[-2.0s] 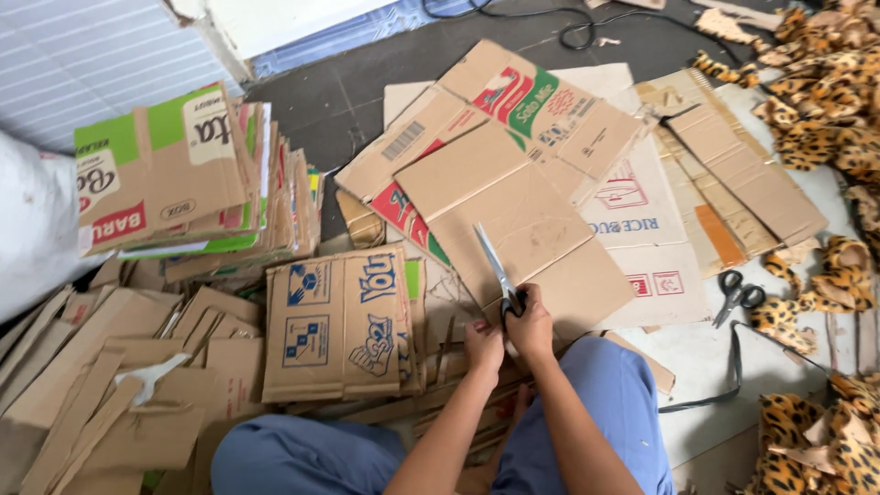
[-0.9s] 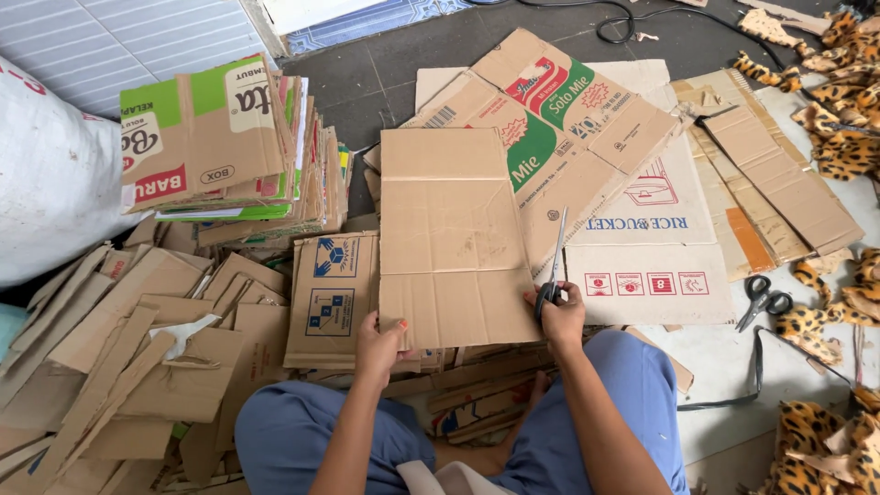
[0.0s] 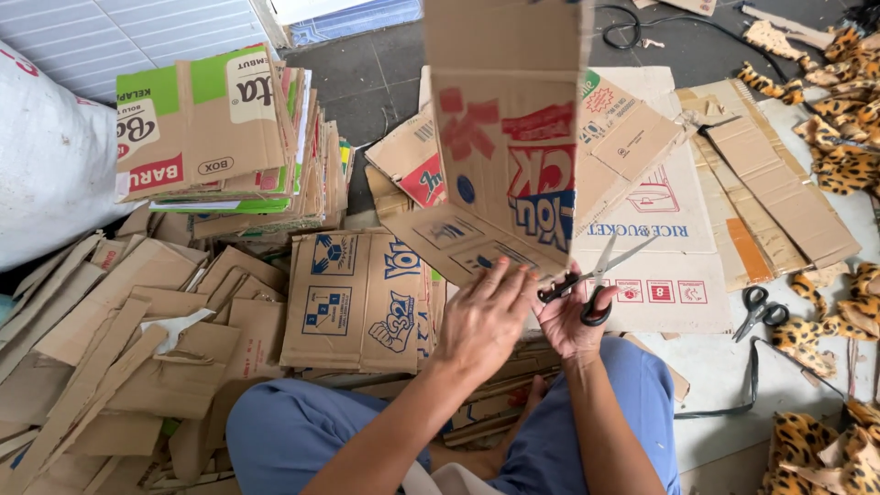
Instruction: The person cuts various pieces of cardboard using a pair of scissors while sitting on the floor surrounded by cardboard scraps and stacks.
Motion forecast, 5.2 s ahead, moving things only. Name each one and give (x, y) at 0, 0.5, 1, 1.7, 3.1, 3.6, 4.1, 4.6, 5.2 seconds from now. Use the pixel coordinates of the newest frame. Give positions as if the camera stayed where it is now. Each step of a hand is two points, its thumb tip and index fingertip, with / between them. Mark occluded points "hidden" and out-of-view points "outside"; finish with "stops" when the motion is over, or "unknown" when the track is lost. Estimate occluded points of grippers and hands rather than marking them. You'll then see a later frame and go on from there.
large black-handled scissors: (597, 274) (571, 299) (616, 292) (625, 295) (623, 295) (619, 298) stops
long cardboard sheet with red print and umbrella symbol: (502, 172) (493, 235) (512, 245) (533, 243) stops
short cardboard piece with blue 'You 321' print: (357, 300) (357, 300) (357, 300) (358, 289) (466, 254) stops
left hand: (519, 294)/(534, 278) (400, 311)/(401, 329) (402, 304)/(393, 294) (340, 320)/(293, 320) (422, 283)/(412, 287) (415, 291)/(405, 294) (416, 283)/(403, 281) (416, 293)/(404, 292) (418, 297)/(406, 295)
right hand: (617, 288)/(575, 266) (551, 283)/(573, 289) (567, 289)/(596, 296) (578, 299)/(608, 303) (578, 299)/(606, 302) stops

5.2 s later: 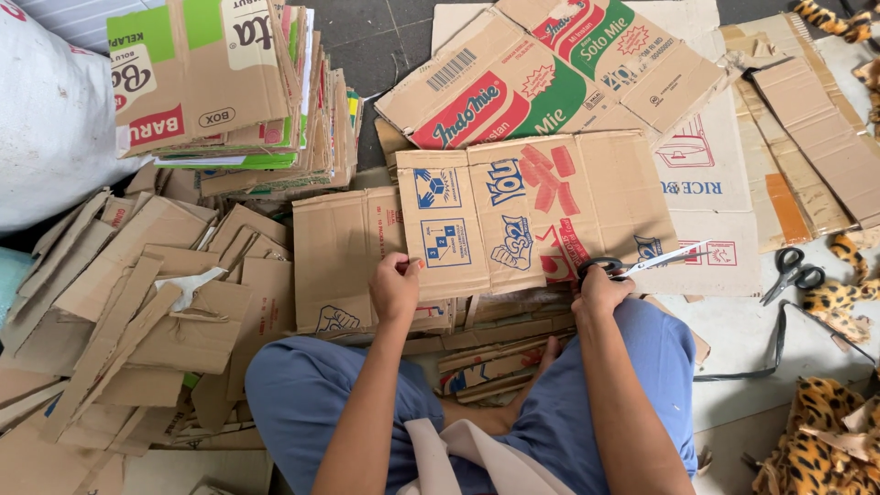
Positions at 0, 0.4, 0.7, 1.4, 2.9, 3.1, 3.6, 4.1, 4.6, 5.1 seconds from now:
large black-handled scissors: (631, 268) (632, 267) (633, 268) (632, 268) (618, 253) (593, 250) (590, 251) (565, 259) (572, 255) (574, 258)
long cardboard sheet with red print and umbrella symbol: (545, 212) (545, 209) (545, 211) (545, 212) (530, 195) (489, 160) (501, 171) (457, 186) (441, 184) (438, 183)
short cardboard piece with blue 'You 321' print: (467, 224) (467, 221) (468, 222) (470, 224) (457, 226) (464, 210) (493, 231) (465, 256) (452, 250) (451, 252)
left hand: (422, 264)/(409, 261) (420, 263)/(407, 263) (421, 265)/(410, 268) (425, 260)/(414, 263) (423, 281)/(419, 275) (463, 277)/(454, 277) (464, 274)/(452, 278) (415, 311)/(405, 300) (401, 313)/(393, 304) (405, 311)/(396, 305)
right hand: (587, 268)/(614, 272) (590, 268)/(614, 271) (591, 268)/(616, 271) (592, 268)/(616, 271) (597, 237)/(626, 245) (573, 233)/(578, 246) (546, 270)/(570, 259) (531, 279)/(553, 259) (520, 272)/(558, 263) (525, 275)/(564, 266)

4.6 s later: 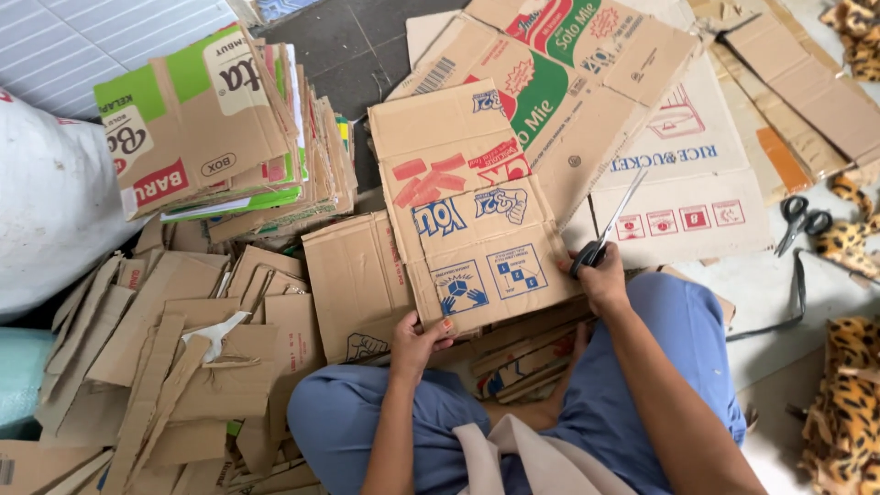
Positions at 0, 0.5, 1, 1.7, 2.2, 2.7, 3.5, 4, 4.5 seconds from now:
large black-handled scissors: (604, 237) (608, 239) (610, 237) (644, 231) (638, 243) (635, 224) (603, 224) (568, 238) (567, 245)
long cardboard sheet with red print and umbrella symbol: (465, 190) (463, 190) (469, 192) (477, 181) (458, 254) (435, 198) (476, 172) (468, 187) (470, 187)
short cardboard piece with blue 'You 321' print: (487, 252) (488, 253) (488, 254) (510, 243) (564, 165) (548, 189) (491, 240) (476, 258) (478, 258)
left hand: (450, 320)/(438, 313) (455, 318)/(443, 313) (433, 306)/(442, 311) (407, 320)/(391, 293) (443, 240)/(433, 230) (477, 267)/(461, 262) (436, 308)/(422, 286) (414, 312)/(412, 295) (431, 319)/(416, 293)
right hand: (556, 262)/(590, 247) (562, 264)/(598, 249) (564, 265)/(598, 250) (590, 248)/(624, 238) (605, 232)/(612, 232) (594, 239)/(605, 224) (559, 249)/(584, 233) (550, 276)/(566, 254) (549, 279)/(567, 256)

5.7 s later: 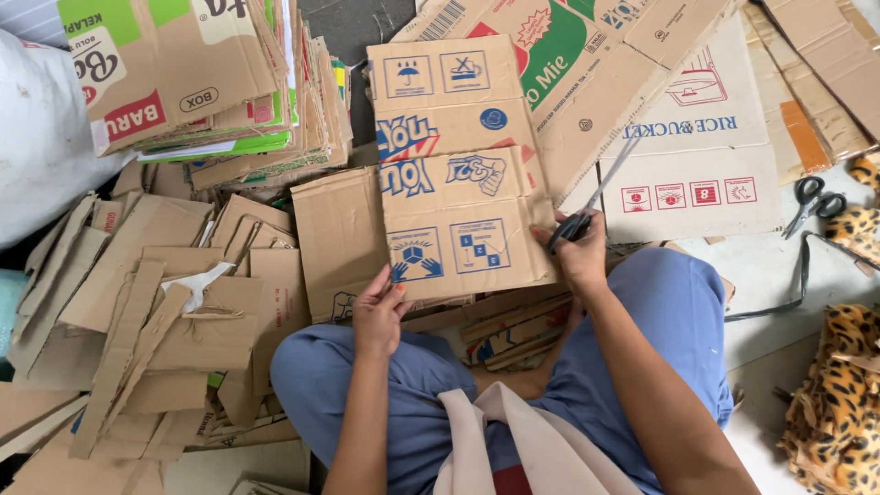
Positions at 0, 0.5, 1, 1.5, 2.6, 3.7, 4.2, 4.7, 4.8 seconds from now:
large black-handled scissors: (588, 209) (563, 208) (559, 208) (556, 206) (574, 221) (578, 238) (578, 238) (577, 230) (568, 232)
long cardboard sheet with red print and umbrella symbol: (458, 146) (441, 151) (436, 153) (439, 151) (458, 150) (440, 148) stops
short cardboard piece with blue 'You 321' print: (459, 223) (444, 228) (440, 226) (444, 227) (450, 230) (441, 222) stops
left hand: (404, 287)/(388, 265) (388, 286)/(374, 269) (386, 285)/(376, 275) (394, 280)/(388, 271) (419, 273)/(373, 250) (412, 268)/(382, 241) stops
right hand: (532, 231)/(572, 217) (513, 238)/(554, 217) (509, 235)/(547, 216) (507, 240)/(547, 217) (519, 243)/(558, 229) (527, 259)/(559, 251) (527, 263)/(562, 248) (545, 245)/(566, 234) (538, 255)/(557, 237)

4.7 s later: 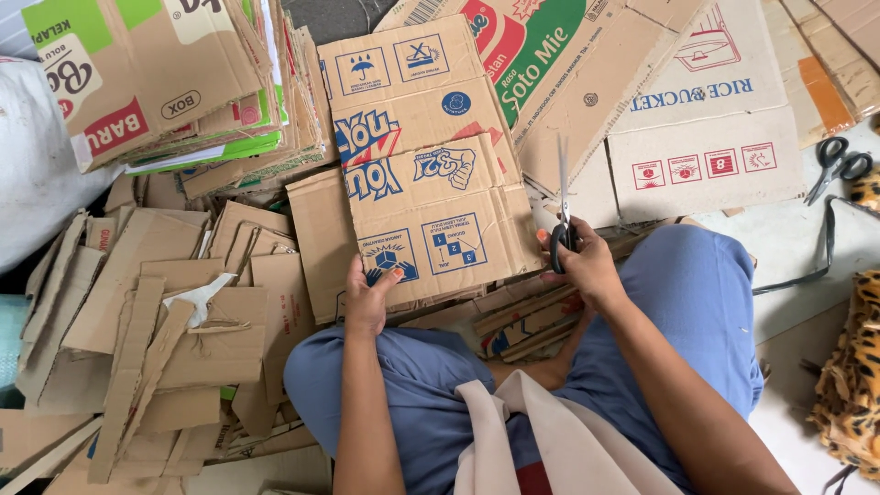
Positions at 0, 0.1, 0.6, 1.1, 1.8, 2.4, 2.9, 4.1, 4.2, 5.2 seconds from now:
large black-handled scissors: (565, 217) (557, 219) (576, 220) (596, 291) (558, 273) (559, 272) (560, 273) (558, 271) (558, 272) (549, 265)
long cardboard sheet with red print and umbrella symbol: (424, 138) (423, 137) (418, 132) (412, 128) (421, 114) (425, 110) (427, 113) (427, 115) (427, 116) (423, 122)
short cardboard piece with blue 'You 321' print: (429, 223) (429, 222) (430, 212) (426, 209) (435, 199) (437, 195) (438, 197) (439, 200) (439, 201) (439, 208)
left hand: (403, 266)/(370, 243) (404, 266)/(371, 242) (404, 263)/(376, 238) (404, 257)/(375, 235) (403, 258)/(380, 237) (405, 258)/(381, 236) (407, 259)/(382, 236) (409, 260)/(384, 237) stops
right hand: (533, 235)/(555, 221) (526, 246)/(546, 225) (561, 235)/(573, 229) (605, 304)/(587, 317) (579, 281)/(547, 291) (578, 285)/(543, 288) (573, 283)/(544, 289) (569, 281)/(543, 289) (567, 282)/(543, 290) (550, 271)/(537, 282)

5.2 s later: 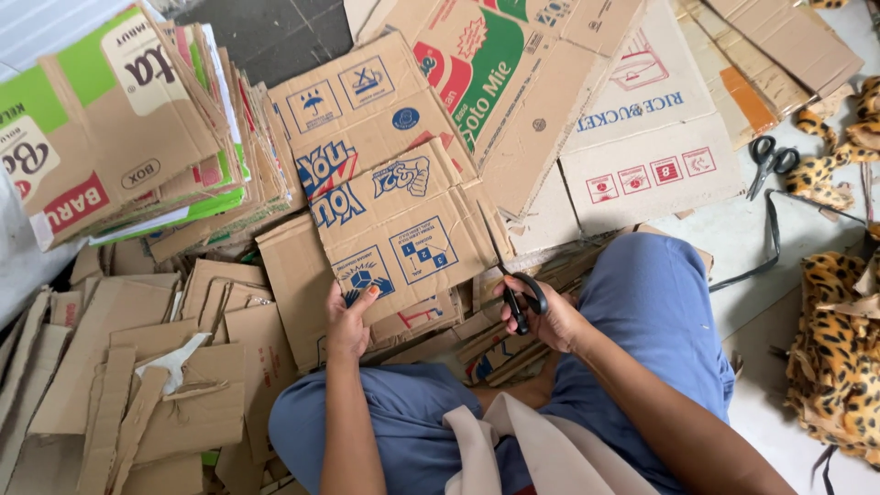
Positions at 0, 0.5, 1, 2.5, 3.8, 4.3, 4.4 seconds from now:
long cardboard sheet with red print and umbrella symbol: (374, 154) (373, 164) stops
right hand: (505, 278)/(498, 290) (494, 293)/(494, 302) (499, 282)/(494, 294) (491, 277)/(485, 289) stops

